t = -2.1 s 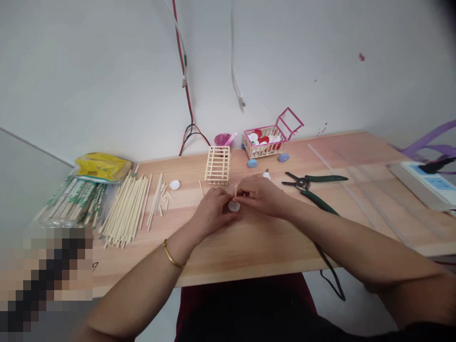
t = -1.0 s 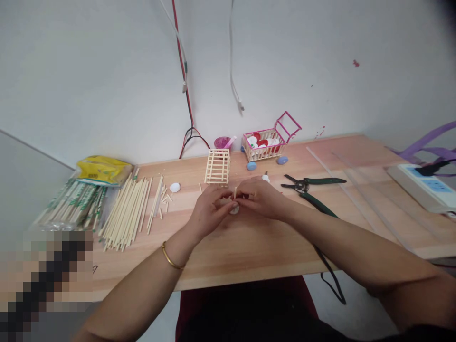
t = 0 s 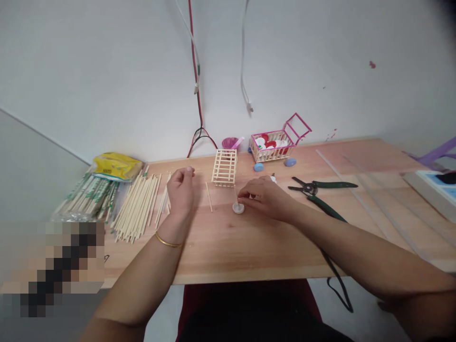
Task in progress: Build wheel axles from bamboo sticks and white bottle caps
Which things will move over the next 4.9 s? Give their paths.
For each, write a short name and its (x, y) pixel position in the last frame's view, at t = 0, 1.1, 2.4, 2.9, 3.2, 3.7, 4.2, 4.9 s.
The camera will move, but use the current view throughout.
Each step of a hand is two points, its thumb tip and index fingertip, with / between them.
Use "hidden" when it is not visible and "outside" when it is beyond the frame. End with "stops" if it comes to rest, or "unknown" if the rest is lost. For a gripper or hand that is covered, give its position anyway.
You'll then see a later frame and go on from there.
bamboo stick with white cap wheel: (237, 203) (238, 203) (239, 203) (240, 204) (238, 205) (236, 196) (235, 191) (230, 188)
left hand: (192, 169)/(196, 172) (239, 199)/(240, 201) (240, 198)/(241, 201) (244, 207)/(243, 202) (241, 215)/(242, 205) (236, 200)/(236, 191) (236, 198)/(237, 186) (233, 195)/(232, 186)
right hand: (239, 201)/(241, 201) (240, 211)/(244, 207) (240, 209)/(241, 197) (243, 201)/(241, 201) (244, 199)/(239, 198) (246, 199)/(236, 188) (242, 198)/(237, 185) (247, 188)/(242, 184)

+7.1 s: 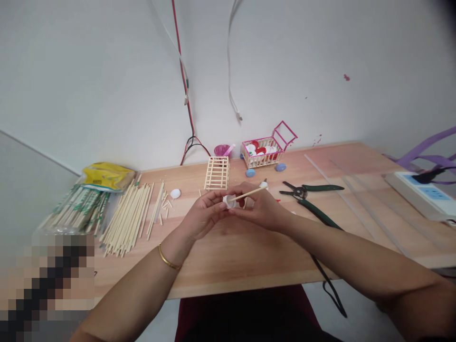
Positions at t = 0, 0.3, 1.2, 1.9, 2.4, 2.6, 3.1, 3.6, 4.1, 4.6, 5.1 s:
bamboo stick with white cap wheel: (238, 198) (233, 193) (232, 197) (230, 195) (230, 200) (234, 202) (232, 209) stops
left hand: (226, 205)/(230, 193) (228, 206)/(228, 192) (232, 210)/(225, 196) (231, 210)/(232, 192) (234, 211)/(235, 198) (233, 213)/(235, 202) (232, 217)/(236, 207) (231, 218)/(235, 214) stops
right hand: (231, 211)/(227, 196) (234, 203)/(233, 193) (235, 205)/(231, 195) (240, 200)/(233, 195) (239, 205)/(232, 200) (240, 203)/(233, 200) (236, 205)/(232, 207) (234, 205)/(234, 209) stops

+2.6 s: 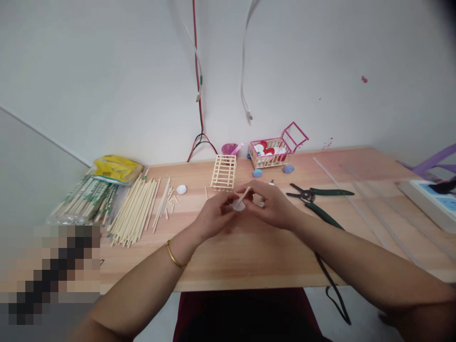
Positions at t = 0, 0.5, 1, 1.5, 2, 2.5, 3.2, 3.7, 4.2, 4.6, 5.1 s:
bamboo stick with white cap wheel: (241, 200) (238, 208) stops
left hand: (239, 212)/(241, 200) (238, 215)/(242, 205) (237, 216)/(241, 212) (237, 216)/(237, 214) (236, 216)/(238, 214) (237, 219)/(239, 213) (236, 201)/(237, 201) (238, 220)/(236, 207) (237, 217)/(235, 212) (237, 219)/(232, 215) (237, 218)/(232, 215)
right hand: (247, 201)/(241, 198) (243, 203)/(239, 205) (241, 203)/(241, 208) (240, 205)/(239, 210) (239, 205)/(239, 210) stops

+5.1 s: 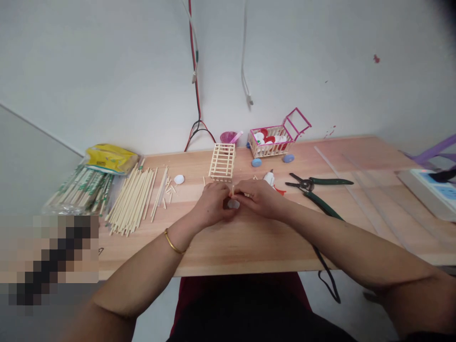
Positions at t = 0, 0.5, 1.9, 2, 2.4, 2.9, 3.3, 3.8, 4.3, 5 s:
white bottle cap: (180, 179) (180, 179) (183, 178) (195, 172) (213, 167) (208, 165) (212, 166) (210, 168) (215, 173) (216, 174)
white hot glue gun: (271, 181) (271, 181) (271, 181) (271, 181) (271, 181) (271, 181) (273, 191) (292, 167) (266, 179) (258, 182)
left hand: (235, 207)/(230, 204) (232, 200)/(233, 192) (186, 181)/(188, 177) (196, 177)/(200, 165) (220, 172)/(212, 159) (209, 165)/(210, 155) (210, 169)/(212, 159) (206, 166)/(215, 162) (211, 169)/(223, 166) (212, 171)/(223, 167)
right hand: (234, 196)/(236, 201) (242, 188)/(236, 184) (246, 180)/(241, 179) (247, 178)/(242, 175) (261, 162)/(257, 158) (272, 154)/(267, 153) (271, 204)/(281, 193) (293, 180)/(289, 175) (253, 196)/(257, 198) (245, 199)/(254, 199)

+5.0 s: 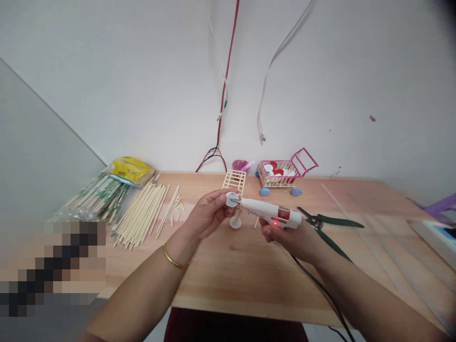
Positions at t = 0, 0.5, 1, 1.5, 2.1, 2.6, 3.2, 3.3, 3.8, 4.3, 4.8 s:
bamboo stick with white cap wheel: (236, 220) (236, 220) (236, 220) (236, 220) (236, 220) (236, 220) (236, 220) (236, 220) (245, 231) (249, 229) (248, 228)
white bottle cap: (232, 199) (232, 200) (233, 201) (233, 200) (233, 199) (227, 195) (225, 193) (223, 193) (221, 194) (229, 201) (230, 202)
white hot glue gun: (272, 213) (272, 213) (272, 214) (271, 215) (271, 215) (281, 206) (264, 227) stops
left hand: (228, 196)/(237, 194) (228, 197)/(237, 194) (228, 198)/(237, 194) (229, 197)/(237, 193) (228, 197)/(236, 193) (222, 193)/(231, 188) (222, 193)/(228, 186) (221, 192)/(227, 187) (218, 190)/(226, 189) (226, 198)/(234, 197) (226, 198)/(236, 198)
right hand: (257, 228)/(265, 229) (257, 232)/(266, 229) (256, 229)/(266, 227) (256, 229)/(266, 228) (255, 230)/(266, 227) (273, 217)/(282, 207) (264, 217)/(258, 213) (252, 218)/(243, 211) (237, 213)/(238, 221) (239, 210)/(234, 219) (240, 210)/(233, 218)

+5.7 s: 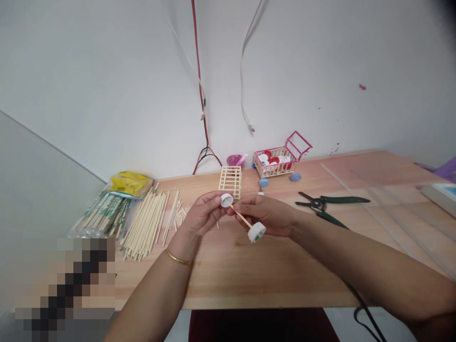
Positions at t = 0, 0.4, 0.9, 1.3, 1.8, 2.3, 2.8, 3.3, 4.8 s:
bamboo stick with white cap wheel: (247, 222) (248, 222) (248, 223) (248, 222) (246, 224) (243, 188) (238, 199) stops
white bottle cap: (227, 200) (227, 201) (227, 201) (227, 201) (227, 197) (242, 211) (238, 222) (235, 226) (233, 225)
left hand: (222, 199)/(230, 195) (222, 200)/(230, 195) (223, 201)/(229, 194) (223, 200)/(229, 194) (217, 196)/(229, 186) (223, 201)/(232, 190) (239, 210)/(245, 209) (239, 211)/(244, 212) (237, 209)/(242, 213)
right hand: (232, 206)/(232, 215) (233, 205)/(233, 215) (233, 205)/(232, 215) (233, 206)/(233, 215) (233, 206)/(234, 216) (243, 187)/(240, 192) (236, 196)/(238, 206) (247, 188)/(238, 177) (253, 178)/(240, 177)

